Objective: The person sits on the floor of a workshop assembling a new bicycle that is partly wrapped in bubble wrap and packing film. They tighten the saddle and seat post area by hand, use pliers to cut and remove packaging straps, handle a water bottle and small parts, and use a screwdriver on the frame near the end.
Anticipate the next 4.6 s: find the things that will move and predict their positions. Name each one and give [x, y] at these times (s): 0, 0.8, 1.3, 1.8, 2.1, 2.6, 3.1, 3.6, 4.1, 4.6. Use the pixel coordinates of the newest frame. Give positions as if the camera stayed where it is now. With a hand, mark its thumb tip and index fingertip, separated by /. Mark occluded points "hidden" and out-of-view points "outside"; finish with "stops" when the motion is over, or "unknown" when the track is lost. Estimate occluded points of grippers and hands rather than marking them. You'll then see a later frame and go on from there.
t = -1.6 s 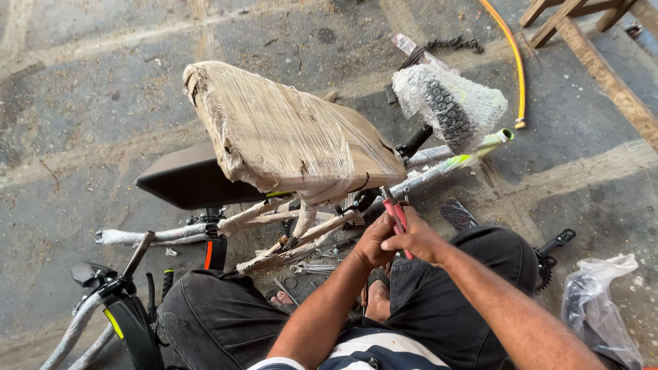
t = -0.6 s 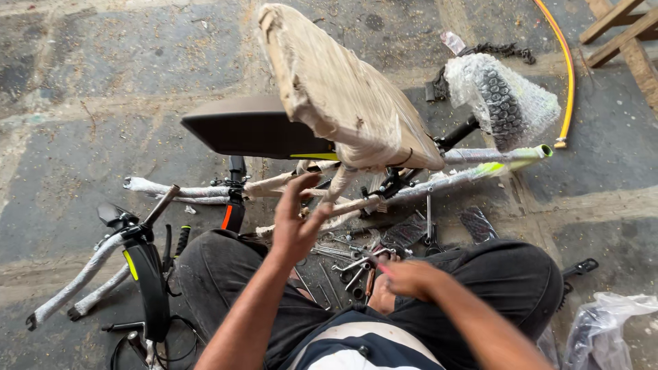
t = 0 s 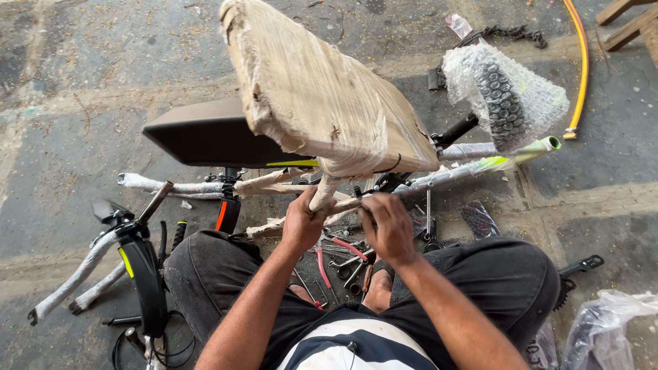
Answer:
wrapped bicycle frame with saddle: [411, 166] [415, 169] [417, 177] [413, 150] [396, 133] [377, 122] [401, 122] [383, 119] [336, 131] [302, 166]
left hand: [333, 204]/[326, 191] [324, 193]/[320, 192] [288, 131]/[291, 132] [337, 98]/[292, 77] [406, 136]/[400, 92] [392, 156]/[386, 107] [424, 146]/[399, 102] [400, 175]/[389, 137] outside/[347, 254] [276, 336]/[274, 259]
right hand: [360, 212]/[364, 200] [415, 195]/[420, 192] [453, 209]/[468, 205] [444, 179]/[461, 170] [417, 164]/[430, 135] [558, 227]/[649, 223] [614, 271]/[636, 266] [452, 347]/[478, 285] [401, 309]/[388, 257] [382, 232]/[373, 218]

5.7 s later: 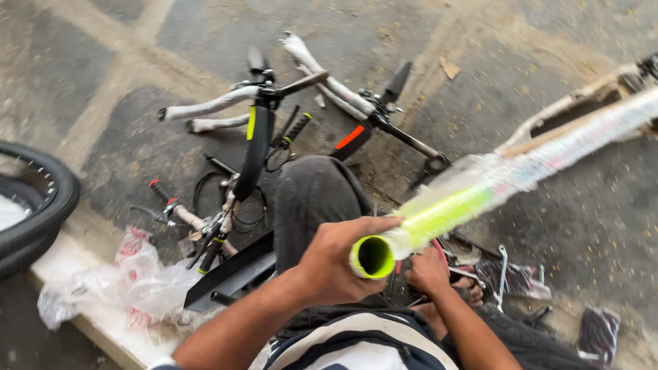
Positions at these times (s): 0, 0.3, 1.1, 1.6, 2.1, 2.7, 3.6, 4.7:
red-handled pliers: [439, 250] [439, 250] [439, 250] [439, 250] [439, 250] [434, 256] [462, 289] [466, 256]
wrapped bicycle frame with saddle: [576, 144] [570, 147] [583, 140] [597, 141] [556, 173] [556, 149] [585, 146] outside
black headset cup: hidden [453, 272] [388, 240] [386, 241] [357, 255] [385, 248] [407, 220] [370, 224]
left hand: [385, 272]/[398, 220] [397, 266]/[408, 214] [411, 269]/[413, 207] [415, 276]/[390, 199] [384, 268]/[366, 222] [415, 271]/[390, 218] [422, 237]/[406, 205] [388, 244]/[382, 198]
right hand: [407, 268]/[408, 258] [456, 280]/[462, 254] [395, 263]/[390, 246] [462, 265]/[474, 240] [418, 243]/[430, 235] [436, 267]/[438, 260] [480, 254]/[499, 211] [446, 273]/[466, 245]

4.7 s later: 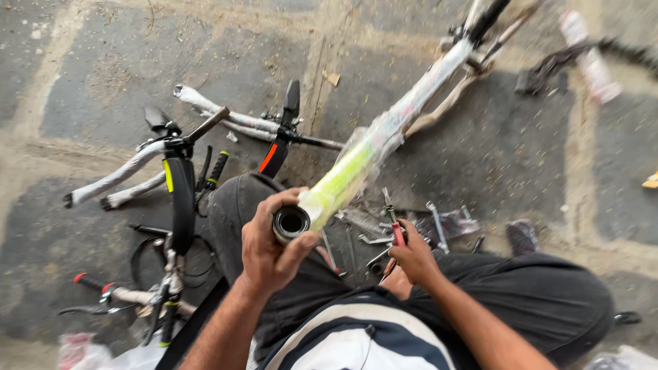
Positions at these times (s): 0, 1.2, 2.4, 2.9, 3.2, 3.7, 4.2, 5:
red-handled pliers: [396, 224] [359, 252] stops
wrapped bicycle frame with saddle: [432, 82] [590, 20] [426, 126] [426, 127] [425, 112] stops
black headset cup: [291, 221] [279, 248] hidden hidden hidden hidden hidden hidden
grey water bottle: hidden hidden [589, 362] [500, 359] [516, 365] [568, 219] [460, 173] [442, 195]
black bottle cap: hidden hidden [559, 361] [464, 357] [477, 360] [544, 280] [538, 212] [508, 236]
black bottle cage: hidden hidden outside outside outside [565, 227] hidden hidden
left hand: [312, 232]/[294, 196] [310, 247]/[287, 216] [320, 195]/[315, 211] [317, 194]/[310, 209] [314, 185]/[307, 191] [408, 213]/[430, 184] [474, 220]/[529, 188] [448, 244]/[511, 181]
right hand: [392, 247]/[399, 218] [426, 128]/[422, 130] [468, 297]/[479, 291] [471, 345]/outside [493, 346]/outside [581, 239]/[554, 233] [507, 221]/[508, 199] [471, 258]/[506, 216]

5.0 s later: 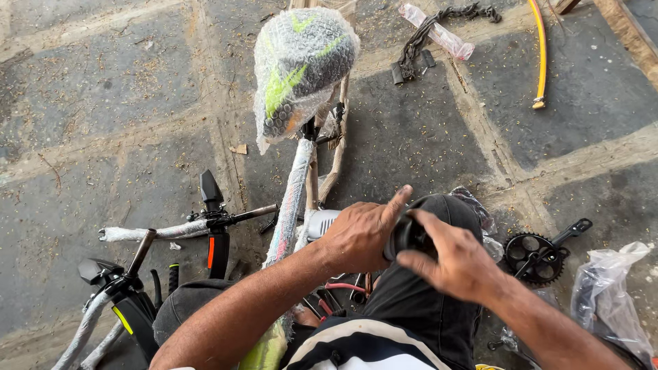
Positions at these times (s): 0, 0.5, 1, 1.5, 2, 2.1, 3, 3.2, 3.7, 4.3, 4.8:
grey water bottle: [344, 228] [365, 238] [365, 229] [343, 203] [310, 204] [304, 203] [344, 224] [356, 233] [335, 233] [381, 255] [330, 248]
black bottle cap: [409, 238] [465, 245] hidden hidden hidden hidden hidden hidden hidden hidden hidden
black bottle cage: hidden hidden hidden [345, 223] [303, 219] [293, 219] [362, 221] [371, 238] [347, 245] [377, 269] [520, 248]
left hand: [385, 257]/[401, 182] [382, 266]/[390, 186] [382, 253]/[384, 203] [400, 228]/[407, 196] [358, 219]/[356, 199] [351, 220]/[363, 185] [335, 271]/[330, 209] [341, 279]/[330, 215] [305, 288]/[279, 216] [320, 305]/[304, 240] [265, 275]/[240, 212]
right hand: [407, 262]/[412, 214] [454, 242]/[463, 226] [446, 290]/[454, 292] [431, 212]/[405, 199] [388, 211]/[370, 206] [397, 212]/[372, 210] [451, 239]/[455, 239] [478, 211]/[478, 202] [408, 270]/[396, 227] [394, 283]/[394, 261] [544, 251]/[546, 245]

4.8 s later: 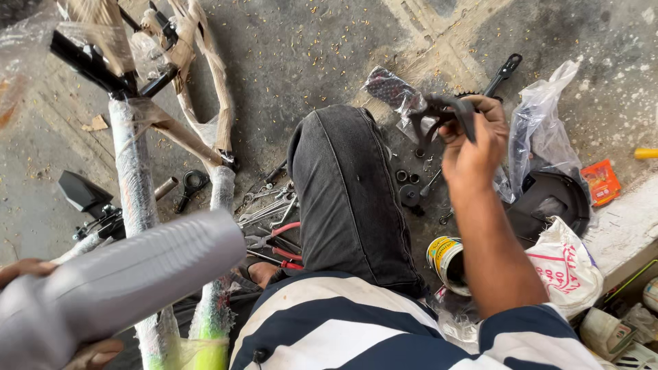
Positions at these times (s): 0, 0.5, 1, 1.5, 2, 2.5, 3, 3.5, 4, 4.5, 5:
grey water bottle: [123, 283] [172, 299] [162, 258] [158, 241] [164, 234] [164, 236] [154, 231] [165, 214] [151, 207] [181, 200] [378, 196]
black bottle cap: hidden hidden hidden [246, 210] [268, 204] [272, 206] [274, 199] [283, 220] [290, 198] [293, 197] [400, 216]
black bottle cage: [444, 115] [419, 170] hidden hidden hidden hidden hidden hidden hidden hidden [409, 169]
left hand: [94, 324]/[31, 248] [140, 326]/[139, 233] [197, 299]/[116, 218] [242, 248]/[184, 151] [251, 253]/[203, 150] [255, 249]/[212, 157] [248, 236]/[221, 164] [272, 193]/[267, 145] [260, 178]/[262, 149] [266, 215]/[267, 156] [138, 279]/[76, 246]
right hand: [469, 109]/[470, 101] [408, 178]/[424, 157] [404, 135]/[422, 138] [267, 241]/[223, 182] [275, 218]/[252, 134] [286, 234]/[261, 154] [274, 222]/[263, 174] [266, 240]/[259, 182] [269, 196]/[272, 146] [301, 226]/[309, 161] [385, 227]/[408, 201]

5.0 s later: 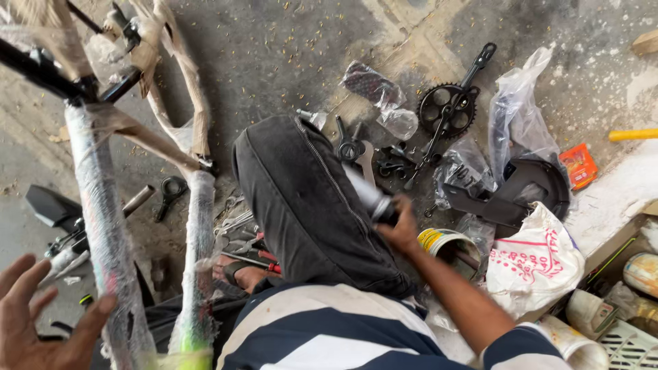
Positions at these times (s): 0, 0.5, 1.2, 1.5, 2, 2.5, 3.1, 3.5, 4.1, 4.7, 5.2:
grey water bottle: [364, 192] [363, 173] hidden hidden hidden hidden hidden hidden hidden hidden hidden
black bottle cage: [394, 162] [391, 157] [162, 207] outside [80, 310] [98, 318] [81, 281] [102, 248] [124, 234] [171, 175] [215, 126]
left hand: [111, 296]/[38, 266] [128, 302]/[85, 267] [178, 208]/[175, 184] outside [82, 304]/[72, 285] [102, 311]/[93, 296] [106, 288]/[77, 253] [117, 247]/[87, 222] [125, 243]/[101, 221] [152, 274]/[59, 244] [198, 228]/[185, 218]
right hand: [373, 223]/[395, 195] [389, 171]/[392, 162] [271, 214]/[261, 197] [370, 120]/[384, 121] [357, 157]/[359, 145] [366, 145]/[364, 137] [291, 113]/[289, 107] [195, 227]/[178, 223] [180, 250]/[167, 248] [192, 192]/[183, 180] [234, 141]/[233, 135]

